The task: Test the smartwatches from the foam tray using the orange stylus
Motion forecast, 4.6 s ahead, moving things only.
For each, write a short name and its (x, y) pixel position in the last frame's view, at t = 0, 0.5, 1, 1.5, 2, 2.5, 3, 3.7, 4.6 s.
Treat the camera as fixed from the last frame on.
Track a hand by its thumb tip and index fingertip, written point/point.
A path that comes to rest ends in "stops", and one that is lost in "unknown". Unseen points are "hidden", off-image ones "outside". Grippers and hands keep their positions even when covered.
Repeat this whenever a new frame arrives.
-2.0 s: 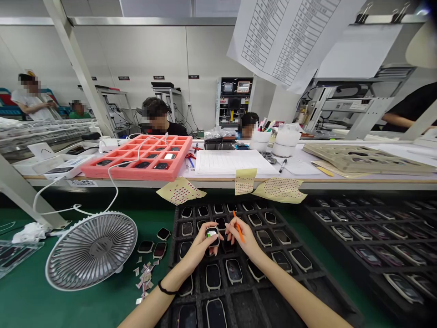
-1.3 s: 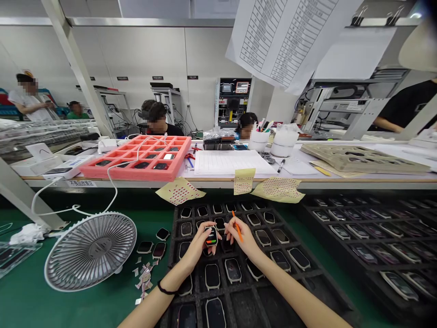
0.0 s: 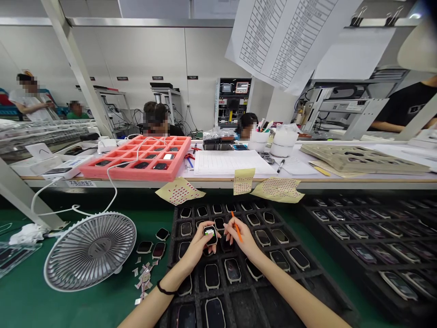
left hand: (214, 230)/(214, 224) (213, 229)/(216, 227) (220, 239)/(216, 222) (216, 230)/(218, 233) (220, 239)/(217, 219) (210, 226)/(213, 218) (217, 236)/(211, 213) (209, 226)/(213, 219) (210, 226)/(212, 215)

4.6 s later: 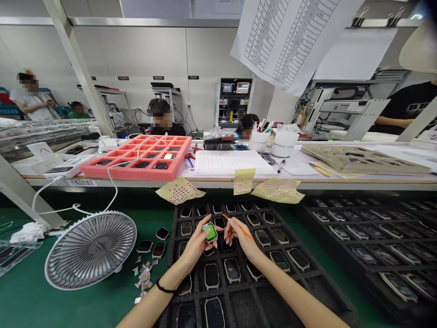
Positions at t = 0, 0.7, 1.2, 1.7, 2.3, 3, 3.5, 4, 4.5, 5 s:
silver smartwatch: (210, 232) (208, 232) (201, 234) (202, 234) (203, 234) (211, 236) (214, 239) (214, 243) (213, 242) (236, 284)
left hand: (210, 226)/(212, 214) (208, 224)/(211, 214) (212, 232)/(205, 229) (213, 232)/(206, 231) (215, 232)/(207, 230) (220, 244)/(214, 223) (224, 250)/(221, 226) (216, 233)/(223, 230) (209, 226)/(220, 228) (243, 289)/(248, 269)

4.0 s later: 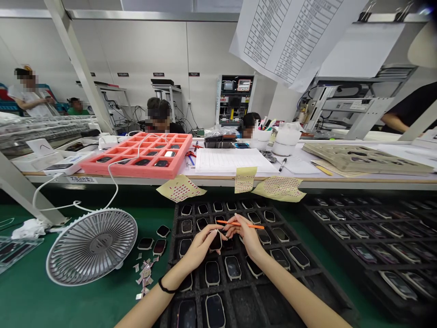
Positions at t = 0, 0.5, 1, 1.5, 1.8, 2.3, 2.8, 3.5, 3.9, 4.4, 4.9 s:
orange stylus: (240, 224) (241, 224) (239, 224) (234, 231) (231, 243) (210, 164) stops
silver smartwatch: (215, 241) (213, 240) (236, 281) (243, 307) stops
stack of smartwatches: hidden hidden hidden hidden hidden hidden hidden (186, 209) (202, 206) (210, 196) (220, 204)
left hand: (217, 231)/(224, 228) (210, 224)/(221, 226) (244, 286)/(248, 266) (228, 275)/(236, 255) (219, 260)/(217, 265) (202, 179)/(200, 182) (201, 201)/(203, 201) (185, 215)/(191, 207) (203, 213)/(206, 204) (213, 205)/(216, 196) (216, 211)/(223, 205)
right hand: (235, 214)/(229, 224) (235, 214)/(229, 223) (235, 214)/(229, 223) (229, 223)/(227, 232) (221, 239)/(221, 246) (219, 238)/(213, 240) (217, 239)/(213, 241) (217, 235)/(215, 240) (217, 235)/(215, 241) (217, 238)/(216, 244) (216, 240)/(215, 246)

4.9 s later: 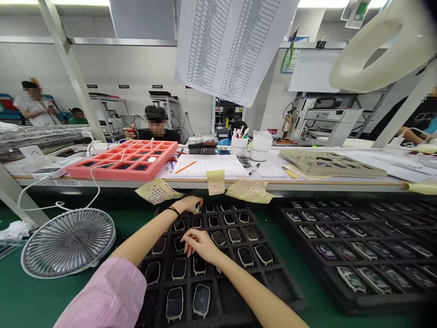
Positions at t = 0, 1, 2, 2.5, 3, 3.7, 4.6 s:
stack of smartwatches: (198, 206) (204, 203) (194, 211) (184, 209) stops
pair of smartwatches: hidden (211, 204) (204, 214) (211, 206) stops
left hand: (194, 213)/(201, 207) (211, 211)/(210, 199) (203, 219)/(203, 204) (187, 202)/(189, 197) (188, 203)/(185, 198) (188, 203)/(186, 197) (187, 203)/(184, 200)
right hand: (183, 236)/(182, 243) (214, 202)/(215, 201) (201, 208)/(201, 206) (209, 200)/(210, 200) (208, 202)/(210, 201) stops

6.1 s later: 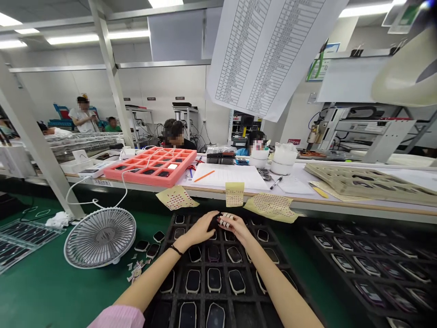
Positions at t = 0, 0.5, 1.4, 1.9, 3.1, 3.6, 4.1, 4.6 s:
pair of smartwatches: (224, 223) (217, 215) hidden hidden hidden hidden hidden hidden
stack of smartwatches: hidden hidden hidden hidden (257, 218) (262, 229) (262, 227) hidden
left hand: (212, 229)/(218, 216) (220, 223)/(223, 210) (202, 223)/(205, 214) (236, 225)/(240, 222) (259, 226)/(262, 212) (262, 238)/(269, 226) (264, 234)/(267, 223) (248, 239)/(254, 237)
right hand: (221, 217)/(221, 214) (218, 208)/(215, 211) (213, 221)/(210, 212) (197, 253)/(195, 238) (196, 261)/(190, 251) (197, 261)/(191, 246) stops

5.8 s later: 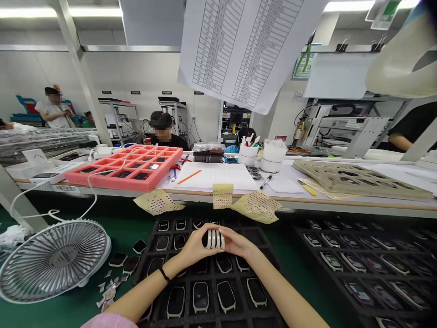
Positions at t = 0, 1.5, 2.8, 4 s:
stack of smartwatches: (212, 240) (190, 229) (192, 230) (204, 228)
pair of smartwatches: (220, 241) (220, 230) (220, 231) (226, 231)
left hand: (222, 252)/(220, 229) (193, 222)/(197, 215) (196, 223)/(199, 217) (207, 225)/(211, 224)
right hand: (217, 230)/(212, 229) (217, 226)/(217, 223) (217, 226)/(217, 223) (221, 227)/(222, 222)

